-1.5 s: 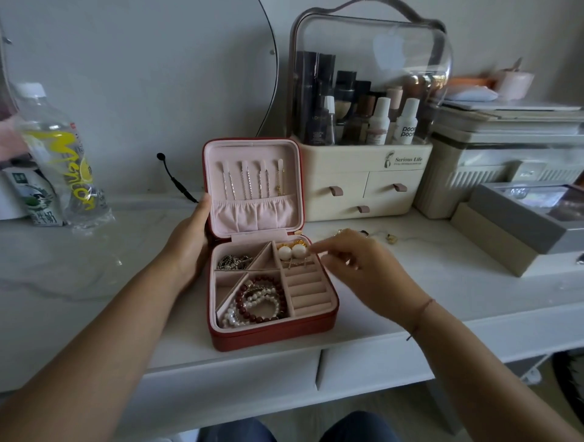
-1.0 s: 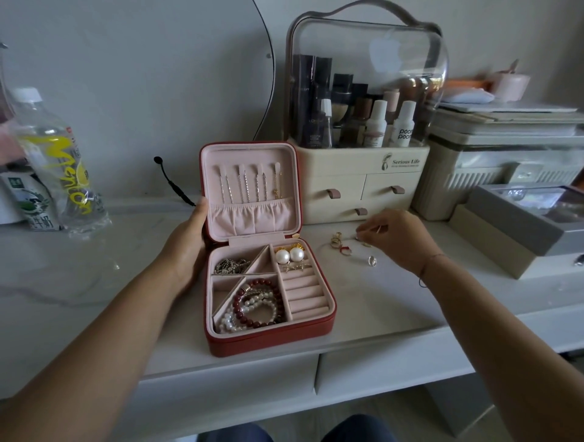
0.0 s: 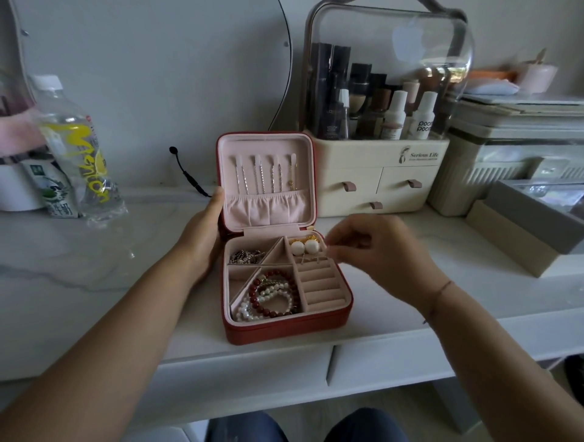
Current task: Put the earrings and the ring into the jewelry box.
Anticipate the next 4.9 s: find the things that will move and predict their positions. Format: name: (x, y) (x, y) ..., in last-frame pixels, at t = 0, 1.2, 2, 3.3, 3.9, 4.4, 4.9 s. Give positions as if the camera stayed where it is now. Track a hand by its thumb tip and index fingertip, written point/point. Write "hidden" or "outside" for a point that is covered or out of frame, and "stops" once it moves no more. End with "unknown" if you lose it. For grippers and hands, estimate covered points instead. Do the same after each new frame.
white and gold flower earring: (350, 236) (350, 236) (350, 236) (351, 239) (343, 239) (336, 235) hidden
right hand: (327, 251)/(327, 245) (364, 228)/(361, 223) (359, 226)/(347, 217) (358, 233)/(352, 233) (343, 227)/(337, 227) (341, 230)/(328, 226) (340, 232)/(326, 224)

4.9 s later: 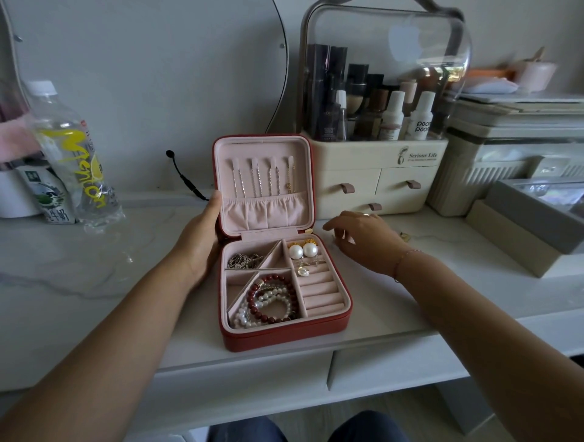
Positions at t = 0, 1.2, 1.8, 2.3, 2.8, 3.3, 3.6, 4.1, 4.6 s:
thin rose gold ring: hidden hidden hidden hidden (357, 247) (357, 247) (360, 245) (323, 291) (314, 297)
right hand: (339, 234)/(324, 226) (316, 272)/(311, 266) (313, 263)/(319, 263) (311, 273)/(317, 273) (393, 220)/(390, 219) (359, 246)/(358, 232) (358, 244)/(359, 244) (318, 302)/(320, 292) (315, 302)/(313, 290)

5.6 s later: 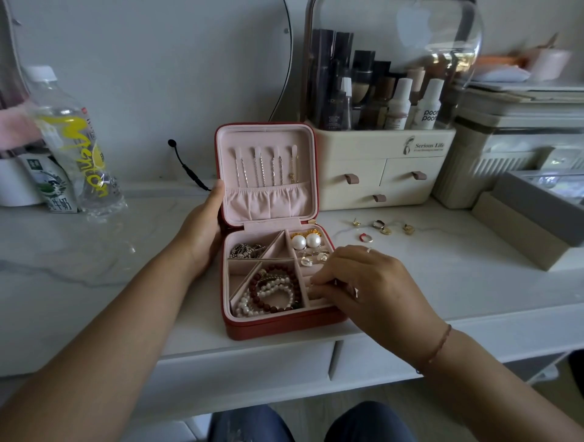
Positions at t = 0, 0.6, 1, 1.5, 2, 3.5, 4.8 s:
dark silver ring: (379, 224) (377, 224) (376, 223) (376, 223) (333, 265) hidden (328, 290)
right hand: (317, 279)/(316, 284) (351, 239)/(351, 247) (373, 220)/(379, 220) (371, 218)/(375, 218) (334, 265)/(327, 259) (322, 288)/(327, 283) (326, 292)/(332, 292)

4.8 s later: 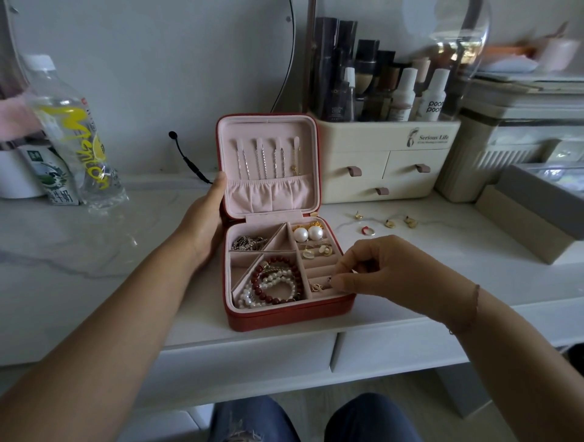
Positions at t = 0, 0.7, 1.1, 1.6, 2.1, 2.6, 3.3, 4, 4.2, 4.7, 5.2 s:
dark silver ring: (330, 282) (332, 280) (332, 282) (329, 282) (333, 268) (339, 280) (335, 283) stops
round gold stud earring: (358, 217) (358, 217) (358, 217) (358, 217) (358, 217) (358, 217) (358, 217) (358, 217) (358, 217) (356, 216) (332, 229)
right hand: (329, 284)/(335, 284) (324, 286)/(335, 282) (332, 283)/(341, 287) (328, 283)/(337, 286) (336, 265)/(339, 275) (341, 270)/(340, 277) (340, 279)/(336, 274) (365, 233)/(363, 237) (389, 201)/(385, 197) (361, 209)/(353, 211) (332, 233)/(332, 230)

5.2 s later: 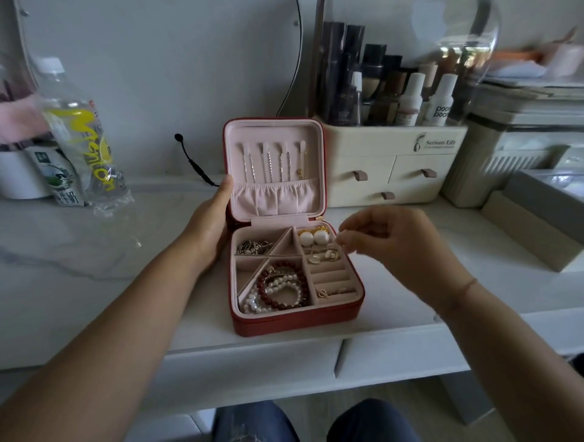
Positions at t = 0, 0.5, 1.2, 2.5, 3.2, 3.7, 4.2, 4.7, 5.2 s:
round gold stud earring: (339, 235) (327, 274) (326, 275) (320, 282) stops
right hand: (339, 238)/(339, 235) (324, 274)/(327, 278) (322, 275)/(328, 275) (322, 279)/(312, 275) (311, 275)/(328, 282) (308, 270)/(320, 285) (313, 265)/(335, 284) (384, 214)/(385, 219) (418, 231)/(413, 226)

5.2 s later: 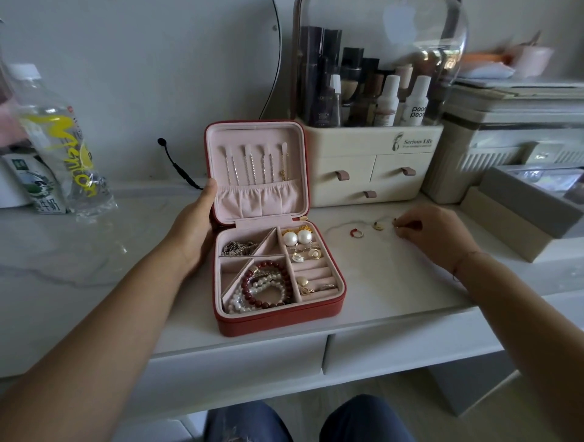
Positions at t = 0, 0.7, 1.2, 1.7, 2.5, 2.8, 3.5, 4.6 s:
round gold stud earring: (396, 223) (322, 274) (316, 276) stops
right hand: (399, 228)/(395, 223) (328, 272)/(321, 272) (315, 269)/(301, 266) (314, 278)/(308, 269) (305, 276)/(298, 262) (306, 280)/(297, 276) (307, 268)/(302, 269) (350, 228)/(355, 227)

